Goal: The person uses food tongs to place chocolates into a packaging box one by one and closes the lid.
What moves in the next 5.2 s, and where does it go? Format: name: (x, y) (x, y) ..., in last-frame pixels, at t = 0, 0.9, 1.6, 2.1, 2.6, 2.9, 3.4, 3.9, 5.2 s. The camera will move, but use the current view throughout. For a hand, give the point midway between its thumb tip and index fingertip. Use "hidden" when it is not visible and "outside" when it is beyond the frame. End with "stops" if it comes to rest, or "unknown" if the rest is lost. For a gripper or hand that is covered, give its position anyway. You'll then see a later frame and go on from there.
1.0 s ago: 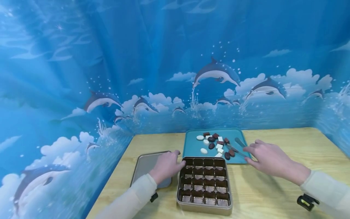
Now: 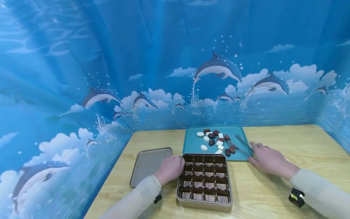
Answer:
teal food tongs: (243, 146) (243, 144) (245, 143) (244, 151) (242, 150) (242, 150) (241, 146) (229, 157) (239, 150)
brown oval chocolate: (232, 150) (232, 150) (232, 150) (232, 150) (232, 148) (232, 148) (232, 145) (219, 156) (219, 164)
right hand: (250, 151) (249, 150) (251, 148) (251, 159) (248, 156) (248, 155) (247, 151) (237, 160) (247, 154)

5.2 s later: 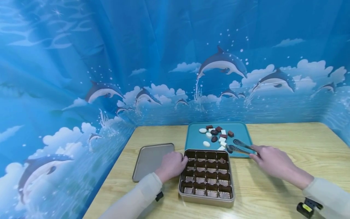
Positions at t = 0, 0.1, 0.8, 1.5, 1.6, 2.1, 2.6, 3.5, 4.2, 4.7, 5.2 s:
teal food tongs: (242, 148) (242, 149) (240, 151) (242, 147) (241, 145) (227, 150) (220, 155) (222, 151) (231, 145) (234, 138) (225, 138)
dark oval chocolate: (230, 149) (230, 149) (230, 149) (233, 146) (232, 143) (217, 148) (210, 154) (212, 160) stops
left hand: (184, 161) (184, 162) (183, 164) (184, 164) (184, 164) (183, 164) (184, 165) (184, 164) (184, 171) (184, 178) (183, 179)
right hand: (250, 152) (249, 153) (247, 155) (249, 152) (248, 149) (234, 152) (227, 157) (228, 153) (237, 146) (240, 141) (229, 139)

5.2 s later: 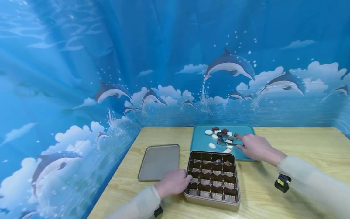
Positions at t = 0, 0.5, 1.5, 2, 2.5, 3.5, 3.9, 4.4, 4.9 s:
teal food tongs: (231, 141) (228, 141) (224, 142) (217, 155) (223, 151) (247, 137) (245, 138) (246, 138) (240, 140)
dark oval chocolate: (220, 141) (220, 141) (214, 142) (207, 155) (207, 161) stops
brown square chocolate: (237, 135) (237, 135) (237, 135) (237, 135) (237, 135) (237, 135) (236, 136) (237, 136) (229, 138)
right hand: (235, 141) (232, 143) (230, 144) (224, 156) (228, 154) (253, 139) (251, 141) (253, 141) (249, 143)

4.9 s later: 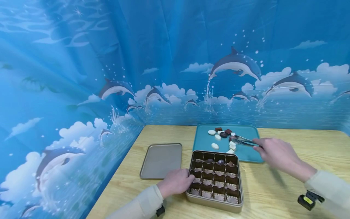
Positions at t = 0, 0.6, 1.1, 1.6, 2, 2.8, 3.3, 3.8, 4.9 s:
teal food tongs: (244, 141) (224, 150) (208, 157) (217, 151) (237, 145) (244, 149) (244, 148) (246, 148) (250, 162)
brown square chocolate: (234, 139) (212, 147) (197, 155) (199, 159) stops
white square chocolate: (233, 147) (233, 147) (233, 147) (233, 147) (233, 147) (233, 147) (233, 147) (235, 147) (231, 174)
right hand: (253, 144) (231, 151) (215, 156) (223, 153) (243, 148) (249, 152) (251, 150) (256, 152) (259, 166)

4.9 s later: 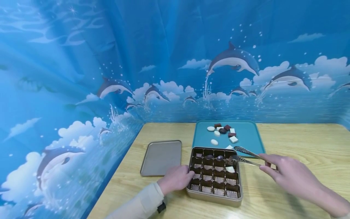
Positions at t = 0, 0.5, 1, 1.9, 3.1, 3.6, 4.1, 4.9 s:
teal food tongs: (249, 157) (250, 148) (243, 149) (239, 148) (233, 162) (234, 160) (234, 146) (222, 138)
white square chocolate: (229, 147) (229, 147) (229, 147) (226, 145) (219, 160) (218, 169) stops
right hand: (258, 160) (258, 151) (249, 151) (247, 150) (244, 164) (245, 163) (242, 147) (228, 140)

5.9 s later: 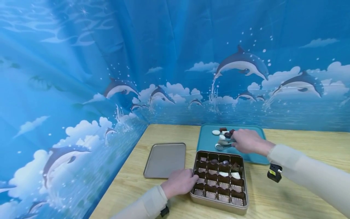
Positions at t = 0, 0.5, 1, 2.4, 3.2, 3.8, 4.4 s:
teal food tongs: (226, 144) (228, 141) (223, 159) (249, 144) (247, 145) (240, 143) (224, 155)
white oval chocolate: (219, 146) (218, 142) (211, 161) (212, 171) stops
white square chocolate: (239, 144) (239, 144) (239, 144) (239, 144) (238, 144) (230, 142) (213, 154)
right hand: (231, 144) (233, 141) (230, 158) (256, 145) (253, 150) (247, 145) (231, 154)

